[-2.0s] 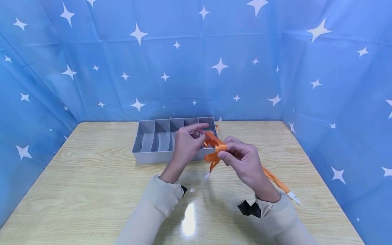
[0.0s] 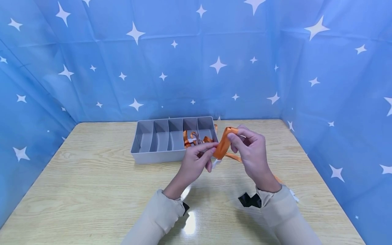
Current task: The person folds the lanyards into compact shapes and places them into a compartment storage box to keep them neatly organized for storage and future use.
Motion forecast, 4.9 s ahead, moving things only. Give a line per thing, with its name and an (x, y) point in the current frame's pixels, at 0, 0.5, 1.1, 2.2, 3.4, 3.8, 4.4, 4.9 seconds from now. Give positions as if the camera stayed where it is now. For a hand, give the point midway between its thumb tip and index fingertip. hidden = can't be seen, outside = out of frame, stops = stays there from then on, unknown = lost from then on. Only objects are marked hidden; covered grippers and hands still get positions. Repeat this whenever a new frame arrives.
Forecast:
orange lanyard with white clip: (225, 142) (224, 141) (223, 143) (223, 141) (215, 139) (214, 144) (211, 149) (210, 150)
left hand: (222, 148) (228, 154) (226, 156) (225, 152) (218, 149) (217, 147) (214, 145) (214, 145)
right hand: (233, 135) (231, 136) (229, 139) (231, 137) (222, 143) (218, 154) (212, 165) (213, 168)

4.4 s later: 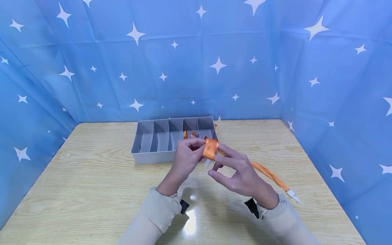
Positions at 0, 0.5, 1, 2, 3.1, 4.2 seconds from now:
orange lanyard with white clip: (211, 149) (210, 150) (213, 148) (213, 144) (213, 147) (186, 129)
left hand: (214, 145) (214, 145) (216, 146) (219, 149) (220, 152) (191, 131)
right hand: (212, 165) (213, 168) (216, 164) (216, 162) (222, 160) (226, 139)

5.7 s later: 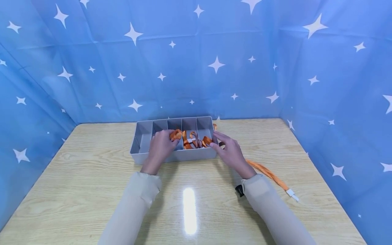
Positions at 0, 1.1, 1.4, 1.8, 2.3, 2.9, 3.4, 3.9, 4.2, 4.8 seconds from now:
orange lanyard with white clip: (176, 135) (179, 144) (175, 145) stops
orange lanyard with white clip: (253, 164) (253, 164) (253, 164) (253, 164) (253, 164) (253, 164) (253, 164) (236, 161) stops
left hand: (182, 136) (182, 139) (185, 138) (191, 138) (203, 142) (214, 153) (220, 159) stops
right hand: (216, 138) (216, 140) (217, 139) (226, 137) (238, 143) (241, 153) (243, 157) (244, 159) stops

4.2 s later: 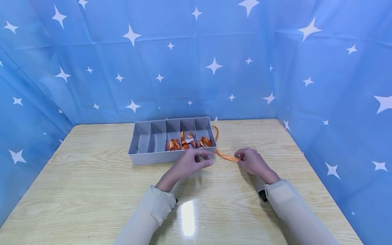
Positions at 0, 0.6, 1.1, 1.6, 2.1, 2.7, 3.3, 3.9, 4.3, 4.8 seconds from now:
orange lanyard with white clip: (234, 159) (233, 157) (231, 152) (227, 146) (224, 148) (224, 145) (227, 142) (223, 138) (220, 141) (221, 141)
left hand: (218, 160) (218, 160) (223, 161) (230, 156) (232, 156) (232, 150) (231, 145) (230, 145) (229, 144) (229, 147)
right hand: (242, 159) (240, 160) (237, 156) (233, 148) (230, 144) (233, 139) (237, 130) (234, 126) (231, 129) (230, 127)

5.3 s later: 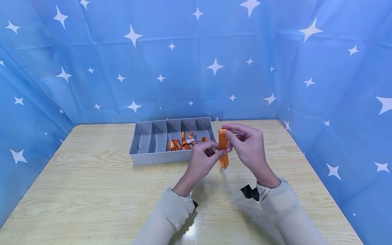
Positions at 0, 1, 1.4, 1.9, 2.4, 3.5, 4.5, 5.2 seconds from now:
orange lanyard with white clip: (224, 146) (224, 148) (225, 147) (224, 145) (220, 144) (211, 143) (211, 143) (215, 148)
left hand: (231, 151) (235, 154) (233, 154) (229, 145) (227, 149) (208, 134) (216, 133) (221, 141)
right hand: (228, 130) (227, 129) (230, 127) (234, 125) (231, 128) (226, 145) (220, 148) (218, 147)

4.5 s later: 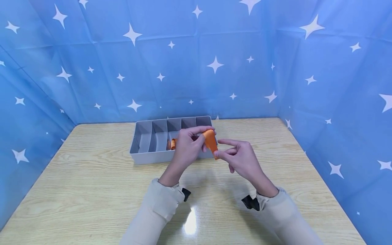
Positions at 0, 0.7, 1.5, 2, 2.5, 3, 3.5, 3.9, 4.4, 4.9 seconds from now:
orange lanyard with white clip: (211, 142) (215, 147) (214, 153) (210, 149) (208, 148) (207, 150) (209, 154) (215, 153) (219, 149) (219, 145)
left hand: (216, 132) (221, 140) (222, 144) (216, 138) (214, 135) (212, 135) (213, 140) (215, 145) (217, 146) (219, 146)
right hand: (220, 147) (218, 146) (215, 162) (213, 161) (211, 160) (212, 164) (214, 166) (217, 160) (221, 152) (222, 146)

